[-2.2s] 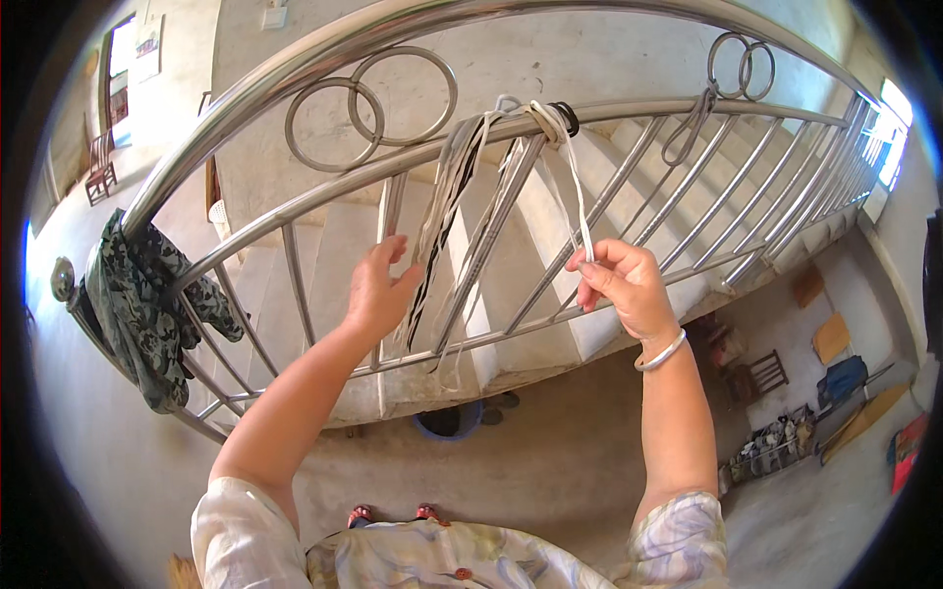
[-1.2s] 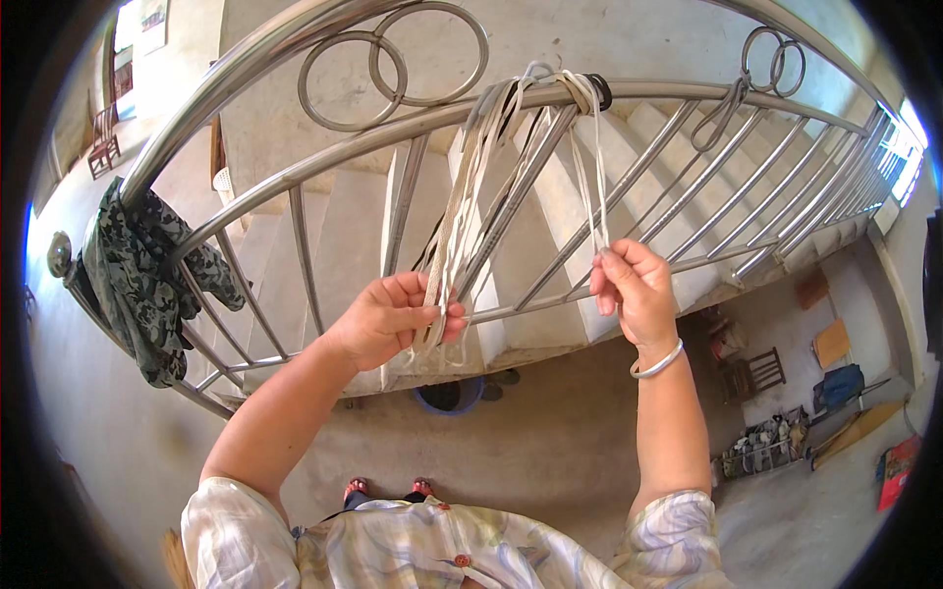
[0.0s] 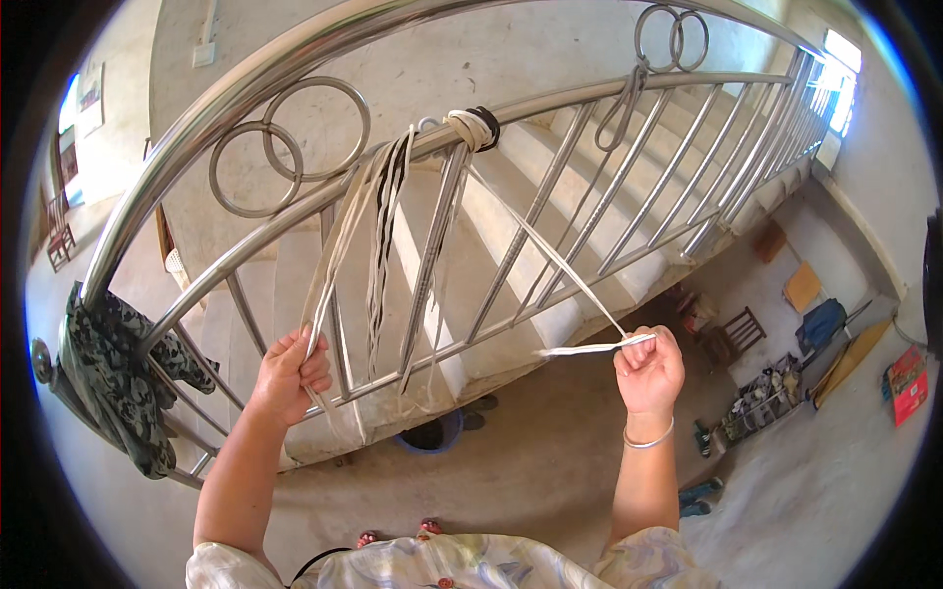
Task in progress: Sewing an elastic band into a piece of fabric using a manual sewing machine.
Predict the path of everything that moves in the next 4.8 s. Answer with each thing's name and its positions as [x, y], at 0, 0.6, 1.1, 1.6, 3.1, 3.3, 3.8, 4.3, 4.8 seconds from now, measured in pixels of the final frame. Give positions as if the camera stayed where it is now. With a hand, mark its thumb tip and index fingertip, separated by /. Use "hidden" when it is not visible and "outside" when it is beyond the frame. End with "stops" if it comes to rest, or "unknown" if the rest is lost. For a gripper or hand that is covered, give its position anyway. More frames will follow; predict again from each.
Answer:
white elastic band: [572, 275] [597, 287] [592, 334] [634, 558] [575, 588] outside hidden hidden hidden
bunch of pale elastic strips: [336, 258] [331, 249] [331, 239] [348, 262] [397, 280] hidden hidden hidden hidden
left hand: [307, 327]/[319, 347] [298, 322]/[308, 342] [304, 320]/[311, 339] [331, 364]/[332, 373] [498, 418]/[503, 425] [518, 405]/[524, 409] [661, 561]/[664, 564] unknown
right hand: [665, 334]/[655, 353] [708, 372]/[705, 386] [715, 470]/[713, 479] [666, 534]/[663, 535] outside unknown

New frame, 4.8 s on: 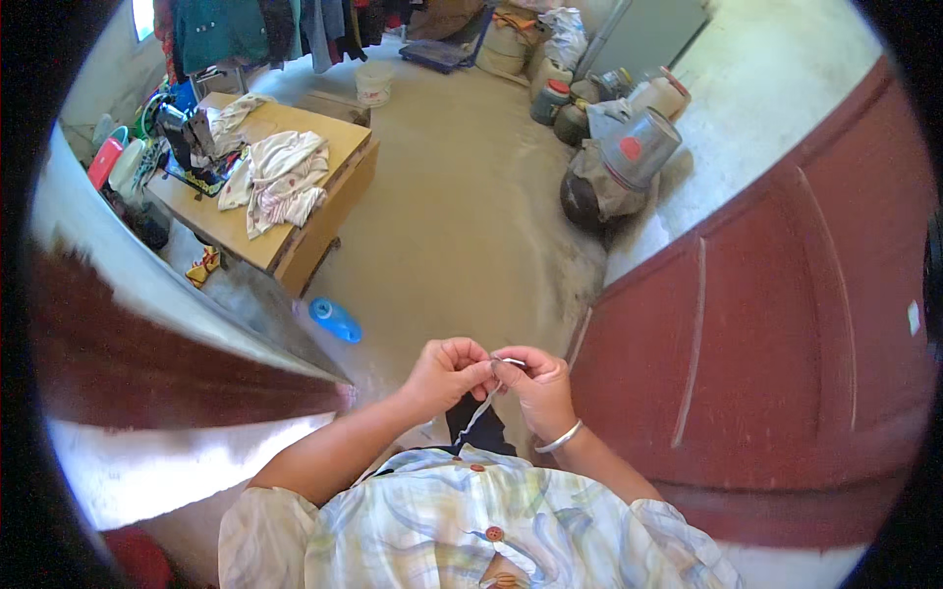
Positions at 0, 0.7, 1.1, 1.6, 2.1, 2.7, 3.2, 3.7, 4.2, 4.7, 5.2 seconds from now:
white elastic band: [491, 390] [480, 134] [437, 98] [405, 152] [405, 187] hidden hidden hidden [300, 79] [280, 129] [264, 125]
cream garment with red print: [231, 118] [231, 118] [231, 118] [231, 118] [231, 118] [231, 118] [231, 118] [231, 118] [234, 118] [232, 93] [230, 110]
thin pink string: hidden hidden hidden hidden hidden hidden [240, 151] [240, 151] [240, 151] [218, 67] [203, 120]
left hand: [490, 363]/[492, 366] [376, 151]/[377, 160] [356, 88]/[364, 90] [419, 169]/[408, 171] [421, 163]/[422, 168] [400, 155]/[399, 166] [349, 113]/[357, 116] [333, 137]/[337, 141] [326, 57]/[316, 64] [236, 139]/[237, 152] [223, 137]/[225, 139]
right hand: [500, 365]/[495, 354] [590, 110]/[587, 112] [531, 93]/[531, 94] [442, 124]/[433, 125] [425, 141]/[424, 142] [332, 107]/[333, 108] [294, 112]/[299, 118] [276, 122]/[276, 128] [216, 138]/[212, 138] [201, 75]/[204, 76] [208, 127]/[205, 134]

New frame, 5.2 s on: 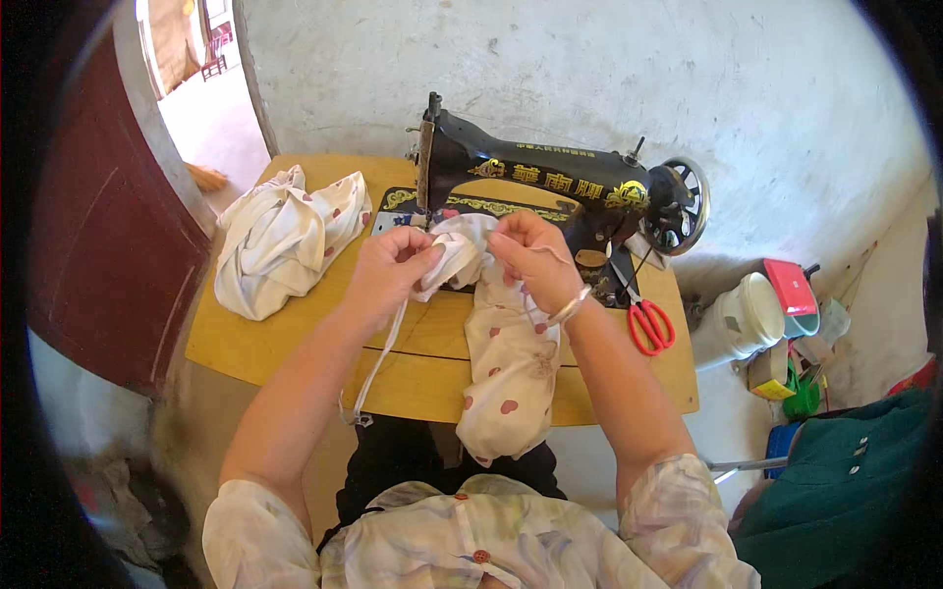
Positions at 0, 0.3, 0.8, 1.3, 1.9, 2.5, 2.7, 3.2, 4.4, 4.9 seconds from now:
white elastic band: [386, 350] [368, 385] [361, 380] [364, 405] [342, 464] [236, 445] [210, 437] [161, 419] hidden hidden
cream garment with red print: [505, 331] [497, 348] [495, 362] [455, 302] [374, 385] [334, 395] [324, 422] [461, 514] [463, 399] [440, 406]
thin pink string: [542, 262] [537, 281] [466, 275] [590, 261] [422, 292] [578, 260] [620, 316] [706, 458] hidden [524, 364]
left hand: [439, 257]/[435, 259] [432, 314]/[429, 309] [427, 269]/[405, 266] [337, 167]/[372, 165] [345, 120]/[359, 117] unknown
right hand: [490, 242]/[493, 238] [453, 279]/[450, 262] [435, 243]/[447, 241] [578, 218]/[580, 211] [377, 261]/[385, 239] [561, 243]/[566, 209] [611, 284]/[614, 254] [770, 274]/[755, 259] [600, 311]/[602, 311] [475, 353]/[476, 345]

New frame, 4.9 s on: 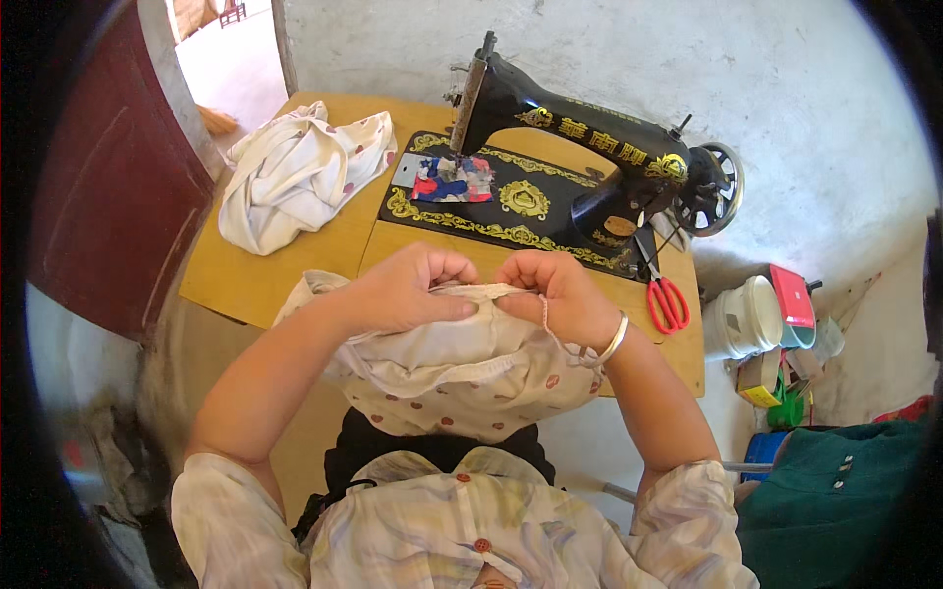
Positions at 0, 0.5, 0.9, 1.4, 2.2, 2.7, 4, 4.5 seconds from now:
white elastic band: hidden hidden hidden hidden [374, 330] [392, 316] [432, 276] [438, 289]
cream garment with red print: [457, 361] [464, 353] [470, 345] [465, 351] [457, 356] [461, 352] stops
thin pink string: [548, 324] [555, 302] [570, 292] [574, 311] [470, 258] [478, 286] hidden hidden
left hand: [477, 306]/[474, 305] [485, 267]/[479, 280] [485, 264]/[485, 277] [473, 279]/[468, 285] [464, 264]/[465, 260] [453, 260]/[459, 267] [456, 310]/[467, 279] [452, 319]/[457, 299]
right hand: [498, 308]/[499, 300] [508, 270]/[507, 282] [519, 260]/[514, 274] [555, 300]/[549, 293] [494, 279]/[495, 275] [499, 304]/[494, 317] [480, 281]/[481, 270] [488, 307]/[486, 297]

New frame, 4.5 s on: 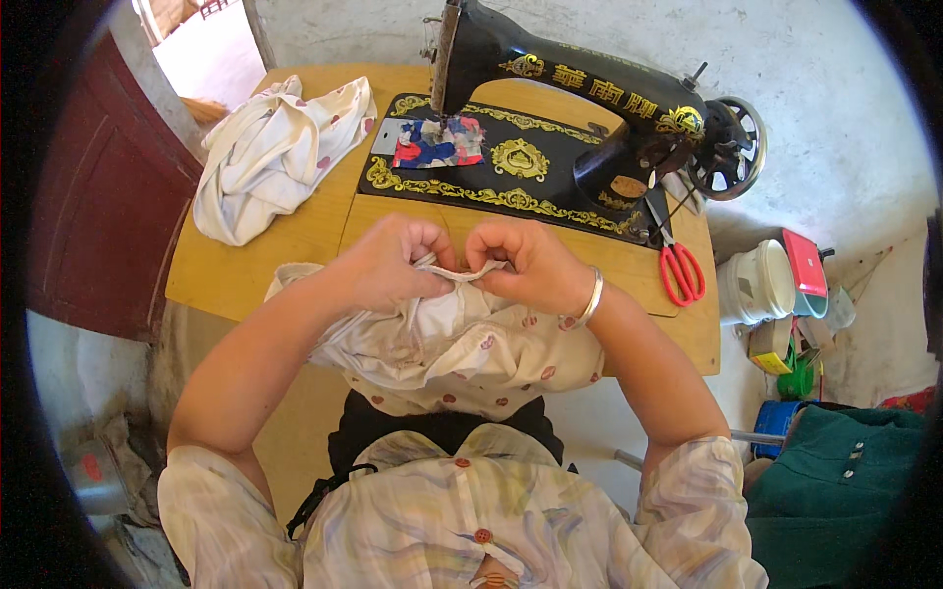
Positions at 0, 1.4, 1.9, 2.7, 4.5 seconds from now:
white elastic band: [427, 265] [361, 213] [462, 307] [449, 420] [442, 246]
cream garment with red print: [460, 342] [448, 342] [463, 359] [422, 340] [422, 340]
left hand: [445, 298]/[450, 274] [369, 236]/[389, 226] [460, 298]/[484, 291] [239, 449]/[240, 452] [121, 262]/[128, 262]
right hand: [485, 283]/[481, 272] [456, 272]/[463, 279] [470, 270]/[456, 264] [696, 348]/[667, 341] [792, 274]/[784, 286]

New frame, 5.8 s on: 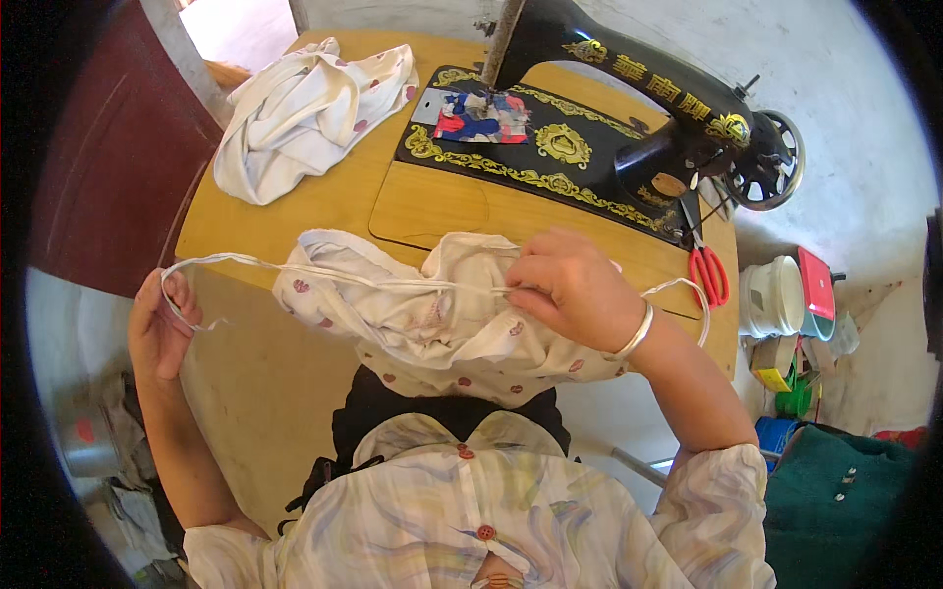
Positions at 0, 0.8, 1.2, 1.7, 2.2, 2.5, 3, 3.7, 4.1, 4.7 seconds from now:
white elastic band: [398, 283] [439, 273] [479, 273] [470, 257] [469, 257] [665, 283] [674, 279] [665, 277] [668, 277] [674, 277]
cream garment with red print: [449, 324] [449, 324] [473, 325] [478, 322] [480, 317] [482, 315] [484, 319] [474, 326] [478, 329] [485, 331]
left hand: [152, 276]/[168, 294] [330, 294]/[326, 289] [481, 253]/[476, 236] [485, 242]/[479, 233] [484, 243]/[488, 239] [486, 242]/[483, 234] [485, 244]/[483, 239] [476, 263]/[487, 254] [468, 262]/[488, 255] [480, 263]/[477, 254]
right hand: [524, 294]/[524, 281] [522, 262]/[521, 257] [515, 268]/[517, 266] [503, 258]/[515, 251] [507, 250]/[520, 233] [508, 244]/[510, 220] [512, 242]/[514, 233] [521, 276]/[514, 258] [525, 293]/[519, 274] [513, 248]/[513, 239]

